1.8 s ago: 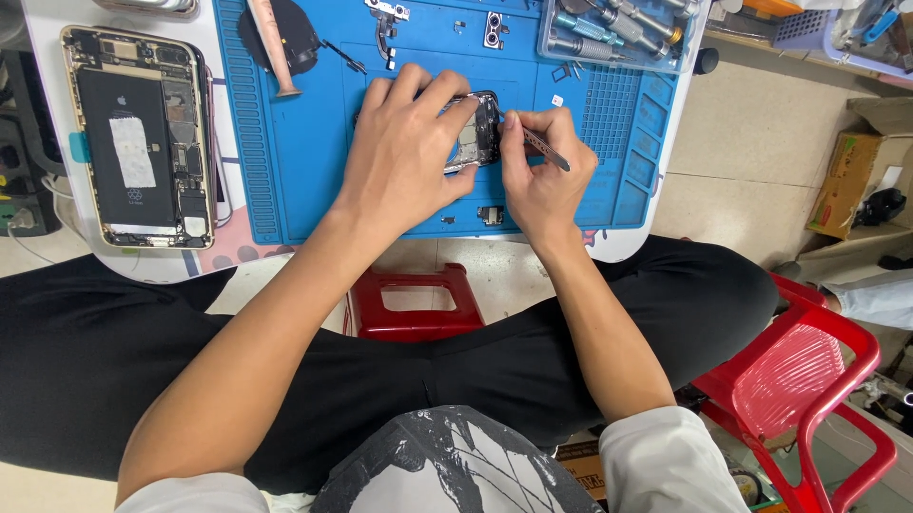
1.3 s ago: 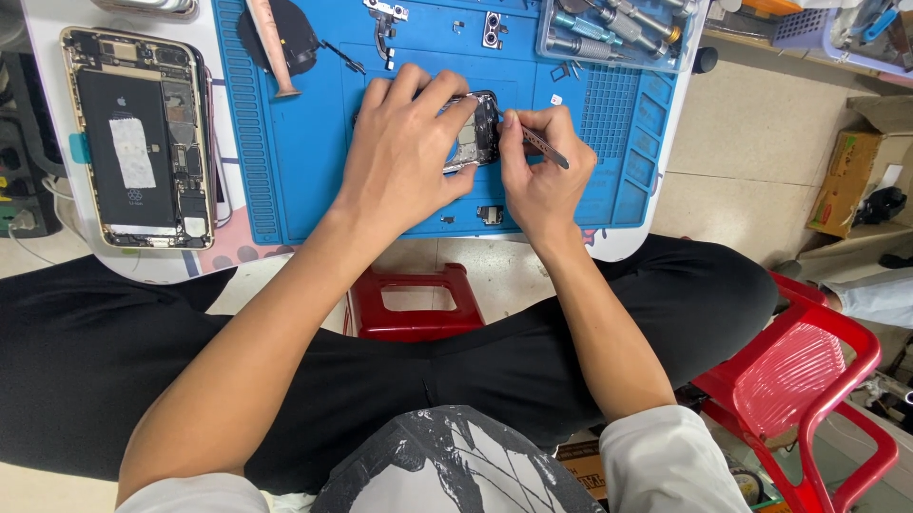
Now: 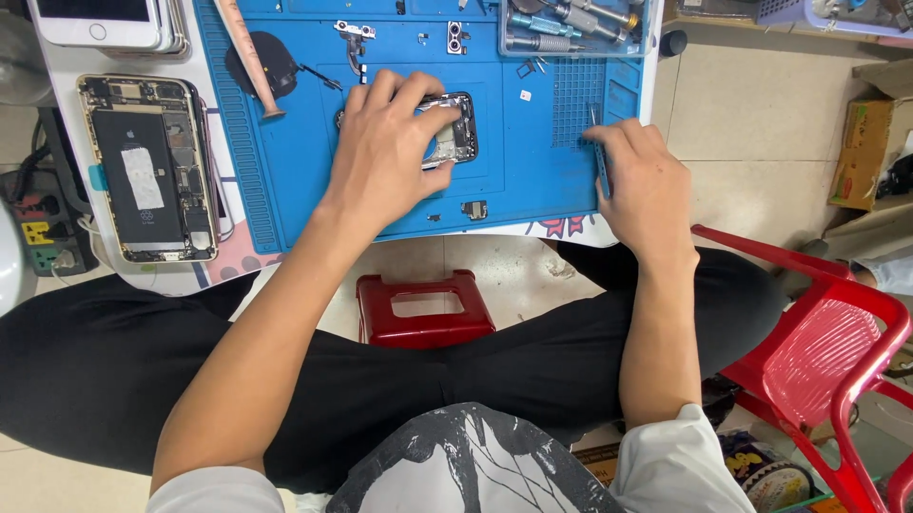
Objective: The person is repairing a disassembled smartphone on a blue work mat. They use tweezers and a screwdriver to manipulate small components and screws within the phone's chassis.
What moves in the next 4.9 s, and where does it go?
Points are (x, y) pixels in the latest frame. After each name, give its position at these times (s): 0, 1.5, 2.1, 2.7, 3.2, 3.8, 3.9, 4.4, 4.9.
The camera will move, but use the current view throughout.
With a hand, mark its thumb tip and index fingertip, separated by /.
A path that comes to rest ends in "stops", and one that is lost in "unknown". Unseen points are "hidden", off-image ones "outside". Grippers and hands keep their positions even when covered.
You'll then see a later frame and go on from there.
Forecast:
gray precision screwdriver: (579, 19) (537, 100) (510, 82) (509, 89) (506, 91) (495, 81) (482, 87) hidden hidden
right hand: (600, 165)/(590, 133) (528, 98)/(534, 97) (490, 89)/(494, 79) (485, 99)/(488, 86) (483, 101)/(486, 87) (470, 75)/(480, 61) (484, 69)/(472, 65) (475, 75)/(472, 58) (480, 72)/(464, 63)

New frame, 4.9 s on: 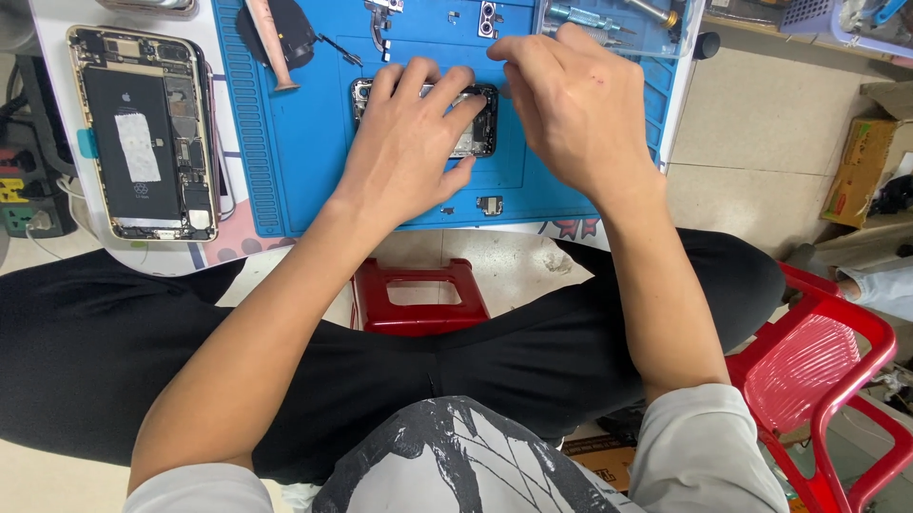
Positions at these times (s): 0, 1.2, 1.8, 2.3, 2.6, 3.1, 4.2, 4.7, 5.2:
black opened phone chassis: (424, 118) (426, 117) (435, 125) (430, 126) (436, 134) (430, 136) (426, 112) stops
curved metal tweezers: (633, 151) (633, 151) (633, 151) (633, 151) (633, 151) (633, 151) (672, 129) (670, 140) (550, 143)
left hand: (470, 153)/(475, 96) (471, 154)/(484, 90) (477, 161)/(492, 93) (476, 149)/(509, 88) (465, 120)/(505, 102) (466, 110)/(501, 110) (472, 131)/(503, 66) (471, 131)/(501, 65) (470, 121)/(501, 69)
right hand: (519, 61)/(504, 50) (652, 109)/(633, 112) outside (726, 349)/(684, 334) (522, 143)/(518, 124) (529, 145)/(528, 134) (656, 125)/(664, 120) (615, 141)/(628, 128) (528, 136)/(531, 139)

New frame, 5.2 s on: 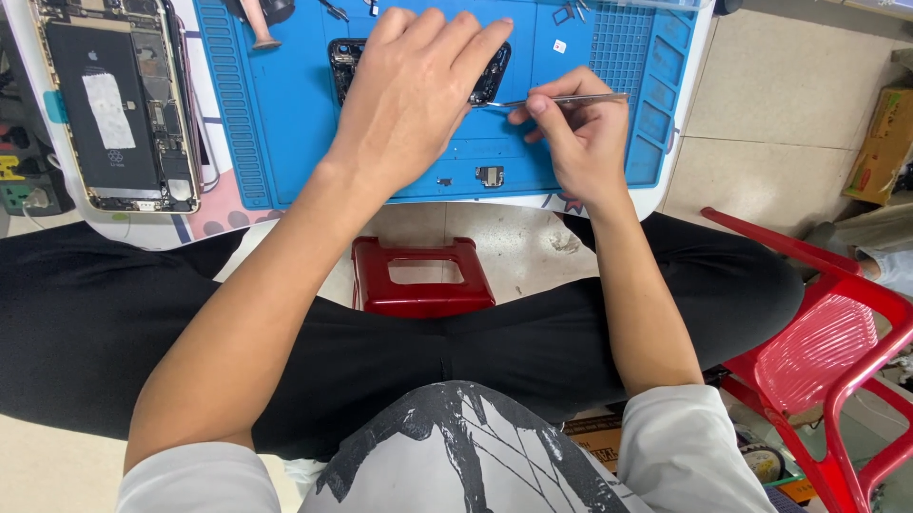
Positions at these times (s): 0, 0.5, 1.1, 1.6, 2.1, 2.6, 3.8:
curved metal tweezers: (552, 101) (549, 99) (543, 104) (542, 107) (540, 107) (530, 113) (523, 117)
left hand: (467, 81)/(499, 19) (454, 58)/(497, 22) (455, 60)/(493, 51) (457, 58)/(493, 58) (467, 60)/(496, 52) (467, 58)/(494, 50) (464, 57)/(494, 44)
right hand: (530, 96)/(533, 100) (524, 93)/(520, 106) (519, 96)/(516, 107) (514, 101)/(514, 106) (515, 102)/(515, 105) (511, 106)/(509, 111) (505, 107)/(506, 113)

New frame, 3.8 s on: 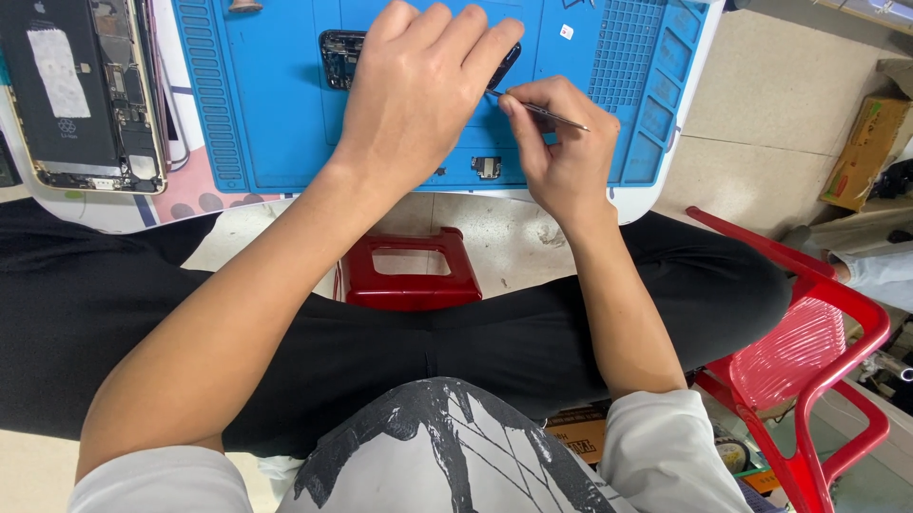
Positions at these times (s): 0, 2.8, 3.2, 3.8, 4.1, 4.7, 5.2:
curved metal tweezers: (538, 110) (531, 110) (545, 104) (670, 105) (631, 150) (630, 133) (620, 132)
right hand: (510, 96)/(510, 102) (504, 98)/(507, 105) (522, 93)/(522, 99) (637, 92)/(639, 87) (598, 138)/(609, 131) (600, 120)/(602, 119) (591, 118)/(591, 117)

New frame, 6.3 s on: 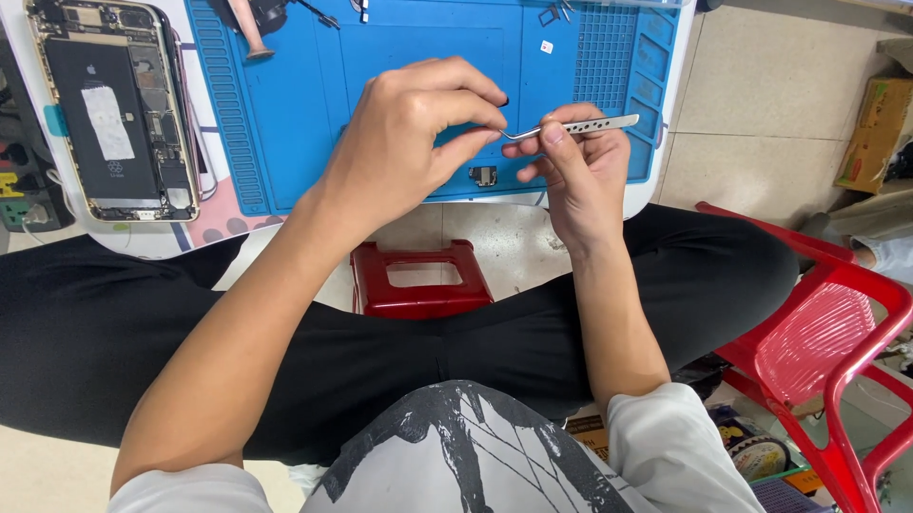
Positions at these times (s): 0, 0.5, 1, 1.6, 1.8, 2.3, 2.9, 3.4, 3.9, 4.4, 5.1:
black opened phone chassis: (425, 117) (433, 114) (433, 112) (431, 112) (432, 110) (417, 88) stops
curved metal tweezers: (571, 128) (566, 186) (549, 185) (559, 164) (562, 157) (550, 128) (529, 129) (526, 130) (526, 129) (527, 130) (518, 133)
left hand: (498, 126)/(501, 127) (503, 118)/(505, 119) (502, 115)/(501, 118) (497, 115)/(500, 113) (490, 118)/(500, 100) (460, 72)/(488, 53) (453, 78)/(488, 70) (452, 78)/(487, 68) (455, 80)/(488, 72) (448, 81)/(486, 71) (449, 75)/(485, 67)
right hand: (545, 127)/(543, 122) (543, 154)/(548, 161) (527, 157)/(525, 161) (526, 148)/(534, 146) (533, 145)/(540, 141) (520, 116)/(523, 114) (498, 115)/(500, 113) (496, 115)/(498, 115) stops

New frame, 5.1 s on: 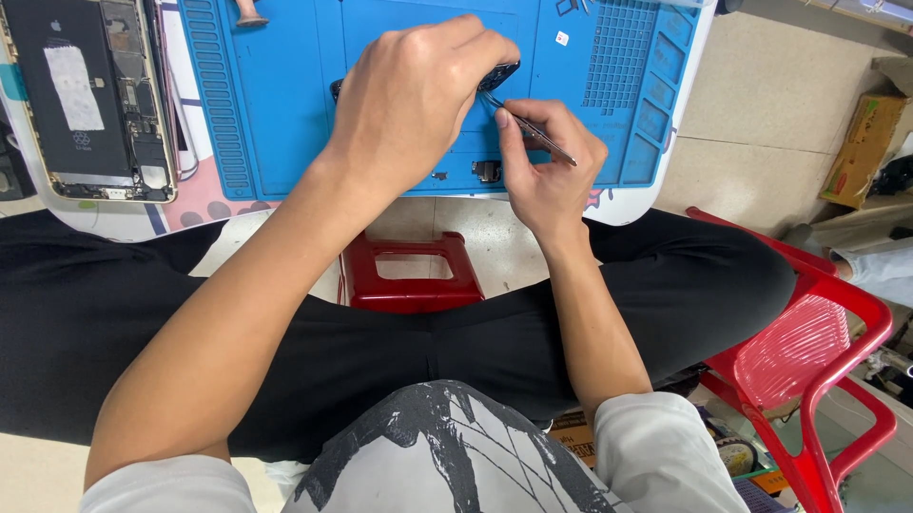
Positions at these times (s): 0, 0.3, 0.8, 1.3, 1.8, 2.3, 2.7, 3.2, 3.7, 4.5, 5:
curved metal tweezers: (531, 130) (529, 130) (551, 131) (581, 134) (586, 127) (552, 156) (548, 155) (548, 155) (560, 156) (559, 157) (573, 129)
left hand: (461, 61)/(502, 56) (458, 64)/(500, 59) (461, 68)/(497, 75) (497, 106)/(500, 100) (494, 82)/(494, 79) (483, 76)/(494, 78) (465, 69)/(494, 78) (463, 67)/(492, 76) (463, 68)/(492, 76) (471, 73)/(493, 80) (493, 117)/(495, 110)
right hand: (504, 113)/(504, 113) (504, 113)/(502, 112) (520, 117)/(521, 116) (546, 121)/(550, 123) (551, 112)/(557, 110) (523, 152)/(525, 147) (516, 153)/(518, 149) (515, 152)/(519, 148) (529, 154)/(532, 150) (527, 153)/(530, 149) (541, 121)/(541, 122)

